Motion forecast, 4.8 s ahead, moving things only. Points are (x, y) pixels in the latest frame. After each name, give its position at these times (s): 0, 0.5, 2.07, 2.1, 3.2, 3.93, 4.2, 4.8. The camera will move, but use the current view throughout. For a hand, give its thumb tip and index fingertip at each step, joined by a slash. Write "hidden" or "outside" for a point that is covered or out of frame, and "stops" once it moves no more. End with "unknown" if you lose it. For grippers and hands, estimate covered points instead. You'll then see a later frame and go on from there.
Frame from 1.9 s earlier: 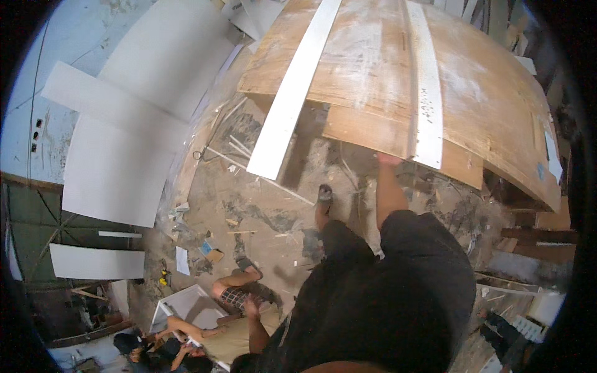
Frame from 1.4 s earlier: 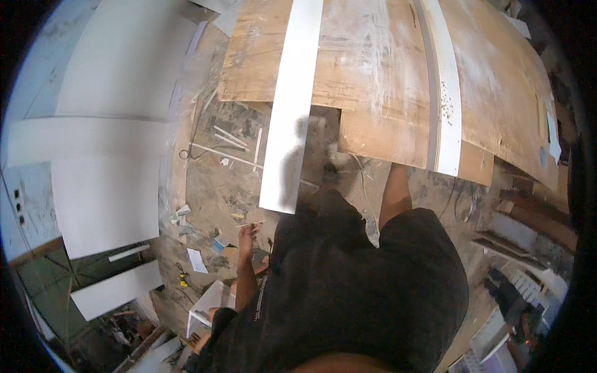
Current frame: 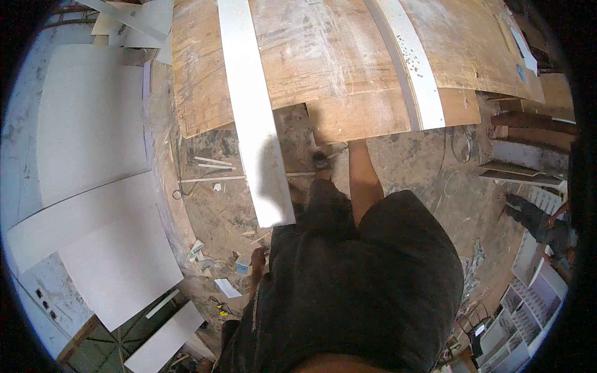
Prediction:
long white board: (250, 98) (250, 98) (250, 98) (250, 98) (249, 84) (280, 112) (302, 136) (345, 256)
left hand: (265, 251)/(267, 247) (263, 238)/(264, 237) (250, 251)/(252, 251) (250, 251)/(253, 251) (245, 187)/(257, 182) (280, 182)/(289, 177) (291, 135)/(296, 133) (337, 241)/(339, 240)
right hand: (370, 112)/(357, 103) (366, 108)/(353, 100) (366, 100)/(356, 94) (365, 101)/(355, 96) (306, 206)/(300, 205) (343, 268)/(346, 261) (364, 310)/(365, 306) (346, 304)/(342, 283)

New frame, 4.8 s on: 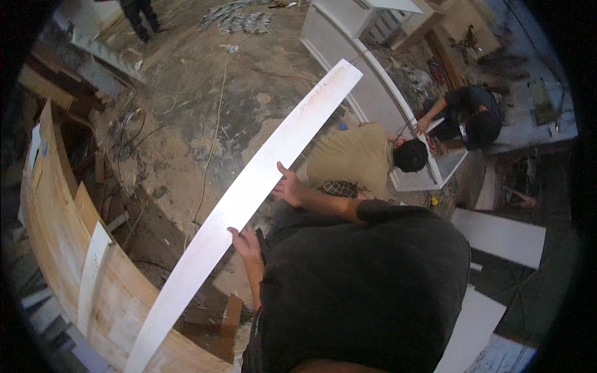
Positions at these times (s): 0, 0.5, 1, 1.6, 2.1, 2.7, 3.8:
long white board: (237, 205) (256, 201) (224, 224) (210, 199) (200, 180) (200, 184) (242, 134)
left hand: (224, 229)/(230, 218) (195, 280)/(199, 263) (222, 229)/(231, 211) (162, 263)/(170, 269) (148, 243)/(150, 259) (145, 235)/(143, 252) (137, 201)/(132, 211)
right hand: (283, 159)/(274, 174) (347, 121)/(338, 123) unknown

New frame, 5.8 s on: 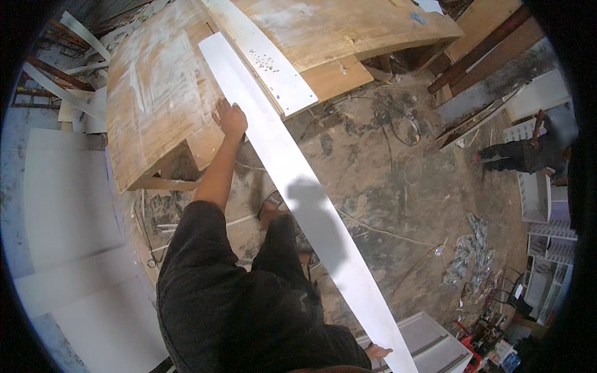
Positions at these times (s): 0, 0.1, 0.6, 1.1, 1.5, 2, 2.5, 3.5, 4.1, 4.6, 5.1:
long white board: (302, 191) (302, 190) (296, 185) (296, 180) (301, 176) (291, 172) (295, 180) (286, 162) (292, 166) (300, 169) (295, 169)
left hand: (235, 105)/(224, 100) (235, 103)/(223, 98) (231, 97)/(220, 93) (229, 92)/(218, 87) (234, 88)/(225, 83) (226, 87)/(216, 83) (244, 106)/(228, 102) (234, 93)/(218, 89) (239, 100)/(226, 92) unknown

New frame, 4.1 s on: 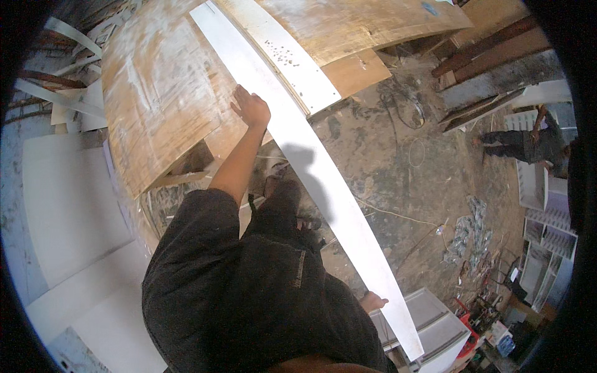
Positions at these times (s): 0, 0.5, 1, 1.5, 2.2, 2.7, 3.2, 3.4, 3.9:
long white board: (310, 160) (310, 155) (307, 158) (312, 168) (310, 160) (292, 149) (289, 140) (289, 137) (284, 132)

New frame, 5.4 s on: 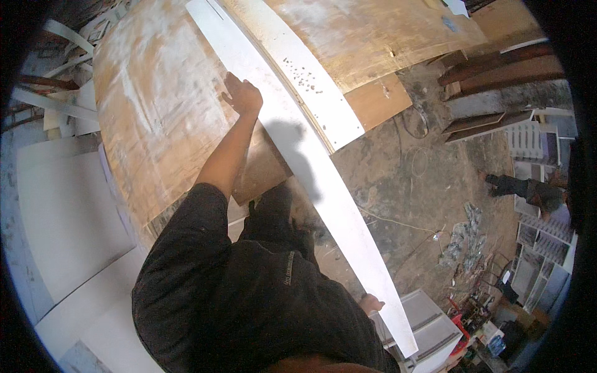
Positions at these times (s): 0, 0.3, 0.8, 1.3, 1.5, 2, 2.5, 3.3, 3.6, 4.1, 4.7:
long white board: (300, 149) (298, 148) (297, 148) (310, 149) (300, 148) (301, 147) (298, 144) (292, 134) stops
left hand: (246, 81)/(229, 73) (242, 78)/(226, 71) (249, 89)/(232, 81) (262, 99)/(242, 91) (255, 96)/(236, 88) (253, 90)/(233, 83) (241, 76)/(222, 71) (231, 61)/(215, 57) (240, 75)/(223, 70) (243, 76)/(225, 72) (247, 78)/(228, 74)
right hand: (385, 300)/(375, 295) (383, 298)/(376, 290) (380, 295)/(373, 287) (376, 294)/(367, 291) (375, 287)/(369, 276) (374, 285)/(368, 280) (358, 289)/(365, 291) (352, 287)/(362, 288) (348, 286)/(357, 287) (350, 277)/(358, 278) (348, 277)/(355, 276)

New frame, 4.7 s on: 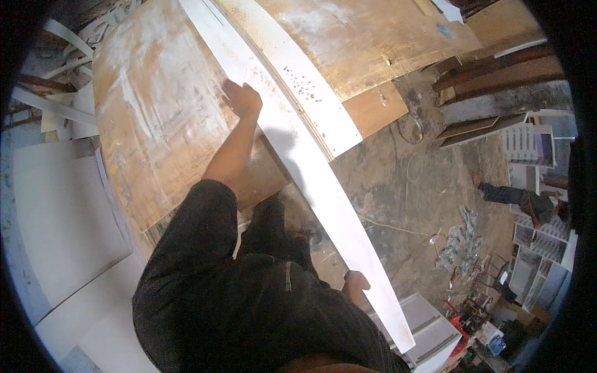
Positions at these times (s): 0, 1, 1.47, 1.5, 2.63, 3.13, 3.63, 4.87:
left hand: (247, 85)/(228, 81) (247, 86)/(228, 81) (253, 95)/(233, 89) (252, 93)/(233, 88) (240, 77)/(221, 72) (240, 74)/(222, 69) (235, 74)/(217, 71) (239, 79)/(222, 73)
right hand: (345, 281)/(353, 281) (341, 277)/(348, 278) (345, 283)/(350, 283) (344, 286)/(349, 286) (339, 269)/(346, 270) (378, 288)/(378, 284) (359, 295)/(369, 294) (359, 290)/(364, 294)

